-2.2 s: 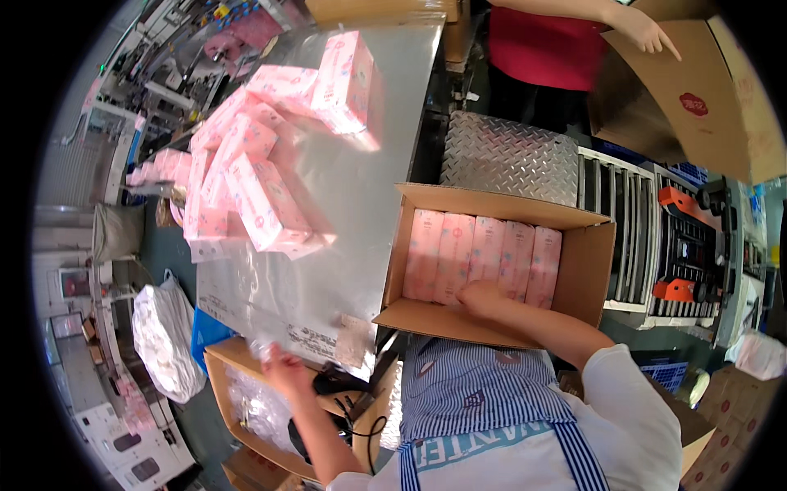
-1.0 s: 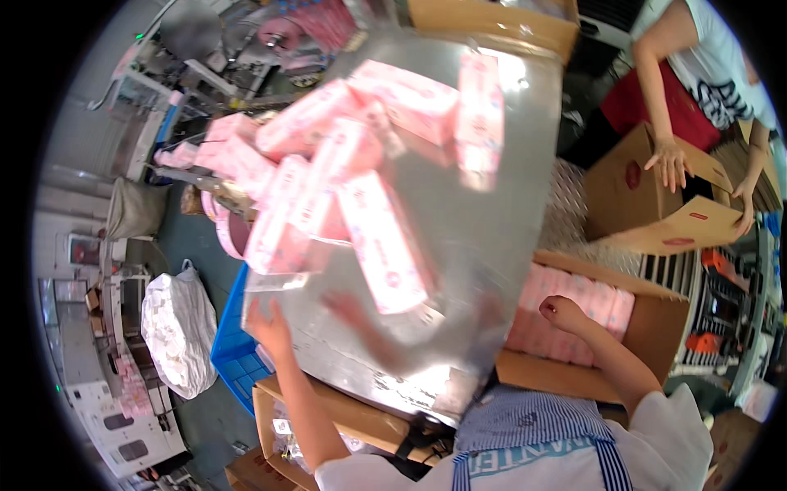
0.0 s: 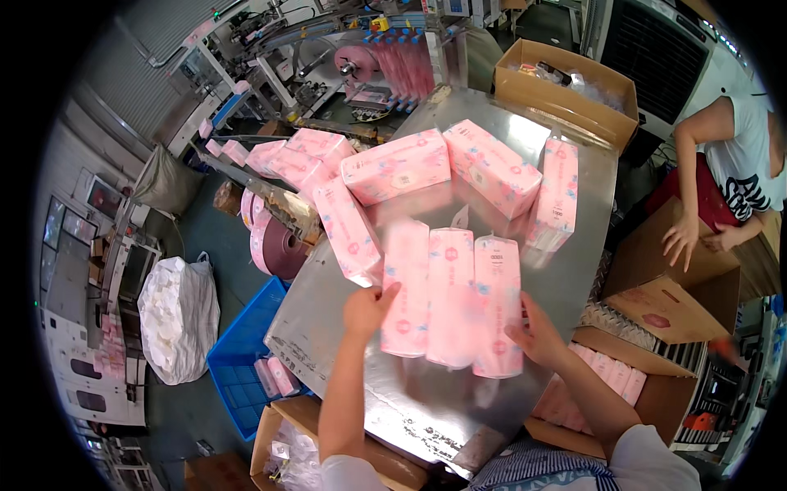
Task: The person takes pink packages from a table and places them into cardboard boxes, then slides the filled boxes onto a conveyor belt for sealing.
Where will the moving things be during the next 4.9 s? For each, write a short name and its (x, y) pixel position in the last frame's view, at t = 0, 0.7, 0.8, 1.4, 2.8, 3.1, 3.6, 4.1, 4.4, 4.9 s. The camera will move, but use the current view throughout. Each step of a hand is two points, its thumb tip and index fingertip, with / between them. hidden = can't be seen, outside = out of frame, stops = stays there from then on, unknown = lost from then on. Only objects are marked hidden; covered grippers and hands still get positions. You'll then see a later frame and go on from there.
brown cardboard box: (611, 393) (611, 393) (611, 393) (611, 393) (611, 393) (611, 393) (611, 393) (611, 393) (611, 393) (646, 403)
pink tissue package: (497, 307) (482, 363) (482, 363) (482, 363) (508, 383) (506, 389) (676, 401) (640, 405) (638, 410) (664, 407)
pink tissue package: (450, 297) (426, 363) (427, 363) (427, 363) (451, 395) (444, 398) (631, 387) (611, 397) (593, 396) (628, 399)
pink tissue package: (406, 288) (386, 381) (387, 383) (387, 383) (391, 402) (386, 404) (559, 405) (592, 391) (573, 387) (609, 394)
pink tissue package: (348, 231) (352, 389) (352, 397) (353, 402) (351, 456) (391, 479) (584, 460) (664, 398) (628, 394) (689, 416)
pink tissue package: (396, 167) (396, 167) (396, 167) (437, 194) (556, 326) (557, 343) (705, 437) (658, 409) (655, 411) (681, 410)
left hand: (389, 283)/(377, 296) (372, 418)/(331, 393) (368, 419)/(330, 397) (353, 405)/(345, 387) (311, 428)/(326, 415) (340, 419)/(355, 407) (498, 394)/(506, 389) (579, 387)/(596, 362) (557, 403)/(572, 367) (552, 393)/(555, 367)
right hand: (508, 326)/(512, 294) (492, 356)/(479, 329) (493, 339)/(484, 312) (438, 217)/(422, 201) (588, 323)/(564, 319) (575, 344)/(557, 338) (693, 420)/(680, 406) (634, 431)/(649, 415) (645, 435)/(660, 420) (681, 421)/(687, 415)

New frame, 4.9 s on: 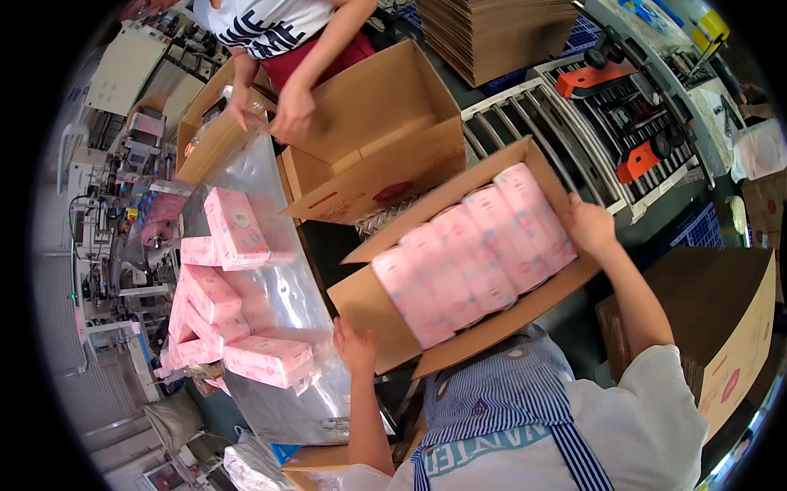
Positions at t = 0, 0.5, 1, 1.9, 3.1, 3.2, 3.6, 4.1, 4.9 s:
brown cardboard box: (465, 260) (491, 254) (484, 245) (548, 176) (626, 110) (626, 110) (626, 110) (626, 110) hidden
brown cardboard box: hidden hidden hidden hidden (736, 350) (736, 350) (736, 350) (728, 371) (673, 337)
pink tissue package: (504, 237) (495, 248) (486, 224) hidden hidden hidden hidden hidden hidden
pink tissue package: (472, 258) (472, 258) (464, 239) hidden hidden hidden hidden hidden hidden
pink tissue package: (536, 217) (522, 230) hidden hidden hidden hidden hidden hidden hidden
left hand: (369, 333)/(344, 317) (460, 295)/(450, 269) (439, 288)/(414, 283) (504, 219)/(492, 226) (453, 331)/(449, 334) (437, 328)/(437, 333) (430, 307)/(431, 306) (480, 346)/(478, 335) (548, 352)/(554, 337)
right hand: (564, 219)/(569, 204) (560, 309)/(551, 269) (492, 204)/(485, 181) (585, 112)/(593, 111) (607, 187)/(607, 177) (615, 232)/(616, 219) (689, 353)/(703, 342) (682, 407)/(690, 400) unknown

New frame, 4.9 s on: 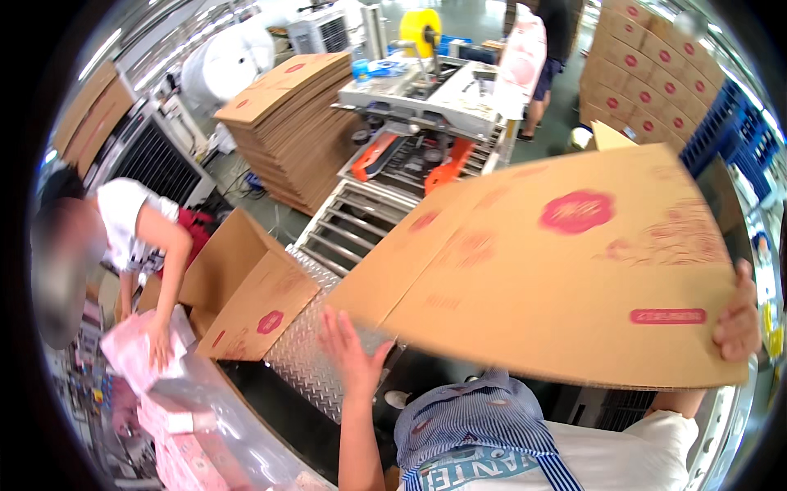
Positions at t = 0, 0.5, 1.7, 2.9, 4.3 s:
brown cardboard box: (541, 264) (305, 334) (327, 330) (325, 340) (342, 361)
left hand: (373, 340)/(348, 318) (258, 363)/(247, 352) (290, 345)/(291, 340) (259, 391)/(258, 392) (255, 449)/(234, 450)
right hand: (728, 301)/(719, 299) (331, 330)/(310, 303) (377, 337)/(368, 319) (398, 256)/(410, 266) (355, 298)/(357, 283)

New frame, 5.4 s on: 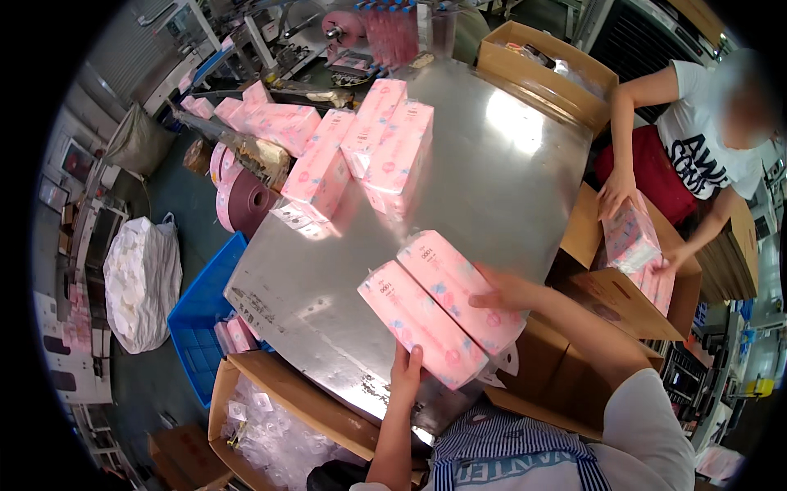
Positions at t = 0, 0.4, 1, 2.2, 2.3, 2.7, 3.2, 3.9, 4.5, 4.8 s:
pink tissue package: (422, 325) (530, 380) (505, 340) (521, 347) stops
pink tissue package: (461, 291) (587, 370) (530, 354) hidden hidden (531, 354) stops
pink tissue package: (400, 157) (400, 157) (400, 157) (400, 157) (400, 157) (464, 253) (552, 319) (600, 374) (589, 378) (583, 380)
pink tissue package: (316, 182) (316, 182) (316, 182) (368, 194) (378, 213) (417, 259) (485, 319) (571, 370) (566, 371) (564, 372)
pink tissue package: hidden hidden (323, 154) (336, 160) (343, 183) (370, 248) (435, 319) (564, 352) (552, 360) (546, 363)
left hand: (415, 348)/(404, 334) (504, 373)/(490, 387) (500, 363)/(504, 338) (344, 189)/(310, 170) (358, 211)/(318, 191) (366, 243)/(361, 244) (441, 376)/(432, 340) (552, 375)/(556, 362) (551, 367)/(547, 354) (295, 409)/(280, 402)
right hand: (471, 309)/(469, 273) (587, 364)/(568, 353) (509, 377)/(518, 359) (486, 283)/(485, 264) (478, 265)/(482, 242) (468, 241)/(469, 226) (537, 373)/(557, 321) (580, 390)/(596, 366) (569, 377)/(582, 354) (571, 372)/(573, 358)

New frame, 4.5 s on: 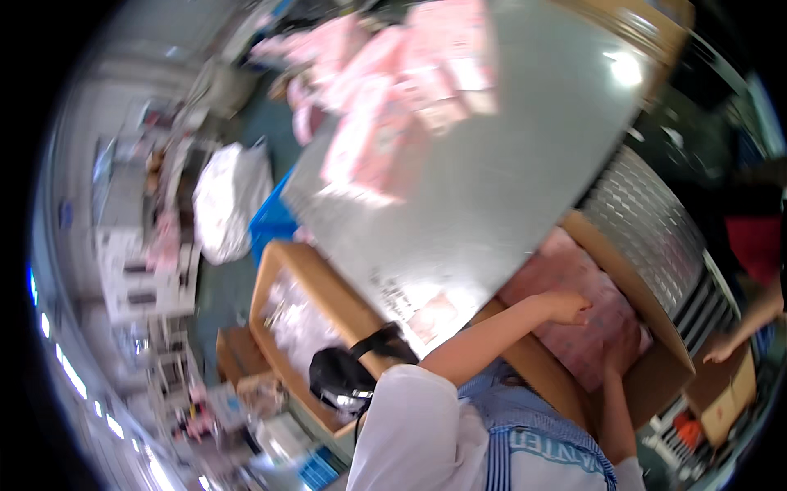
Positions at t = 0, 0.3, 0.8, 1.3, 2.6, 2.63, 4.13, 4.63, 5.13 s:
pink tissue package: (369, 141) (369, 141) (369, 141) (369, 141) (369, 141) (369, 141) (402, 149) (419, 170) (476, 183)
pink tissue package: hidden (373, 89) (373, 89) (373, 89) (373, 89) (373, 89) (393, 107) (398, 134) (430, 182)
pink tissue package: hidden (361, 70) (361, 70) (361, 70) (361, 70) (361, 70) (381, 83) (387, 105) (391, 181)
clear plastic adhesive hooks: hidden hidden (331, 326) (334, 303) (543, 326) (544, 328) hidden hidden hidden
left hand: (577, 319)/(581, 302) (320, 295)/(309, 288) (345, 328)/(336, 328) (344, 316)/(339, 306) (553, 335)/(543, 328) (554, 336)/(544, 329) (363, 127)/(352, 115) (379, 113)/(360, 111) (382, 161)/(396, 166)
right hand: (609, 342)/(629, 321) (616, 339)/(624, 323) (592, 318)/(592, 311) (557, 292)/(556, 279) (603, 315)/(601, 315) (600, 317)/(594, 318) (557, 353)/(563, 348) (509, 276)/(519, 259) (482, 163)/(498, 156)

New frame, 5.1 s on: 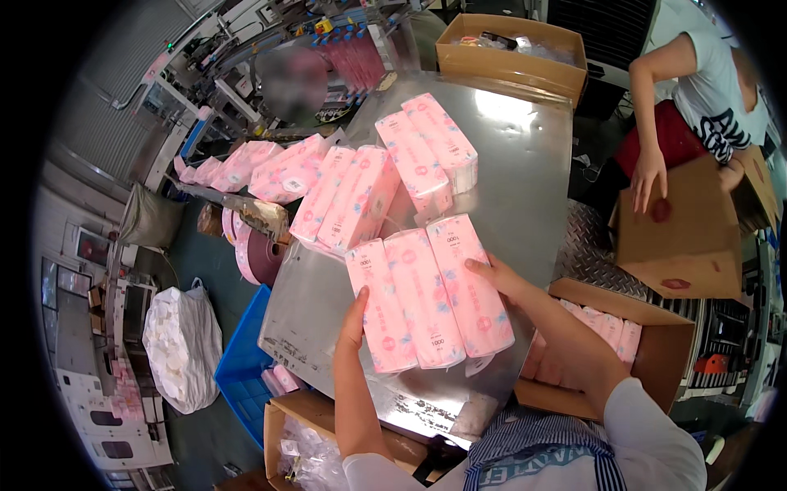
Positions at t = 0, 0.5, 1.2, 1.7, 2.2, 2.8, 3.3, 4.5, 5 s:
pink tissue package: (470, 286) (558, 327) (604, 362) (600, 352) stops
pink tissue package: (424, 298) (493, 347) (577, 351) (572, 345) stops
pink tissue package: (381, 307) (427, 354) (546, 342) stops
pink tissue package: (359, 196) (359, 196) (359, 196) (359, 196) (398, 241) (461, 282) (678, 356) (610, 362) (621, 351)
pink tissue package: (320, 194) (320, 194) (320, 194) (320, 194) (364, 214) (410, 299) (569, 360) (423, 339) (626, 353)
left hand: (365, 289)/(372, 290) (445, 399)/(433, 363) (561, 348)/(552, 318) (542, 311)/(544, 291) (371, 208)/(344, 212) (414, 309)/(416, 304) (588, 386)/(606, 337) (469, 389)/(441, 347) (632, 383)/(630, 351)
right hand: (469, 266)/(472, 254) (552, 382)/(560, 321) (599, 363)/(595, 355) (595, 356)/(600, 350) (594, 347)/(599, 330) (485, 294)/(481, 277) (650, 402)/(675, 365) (605, 353)/(604, 352) (637, 387)/(652, 372)

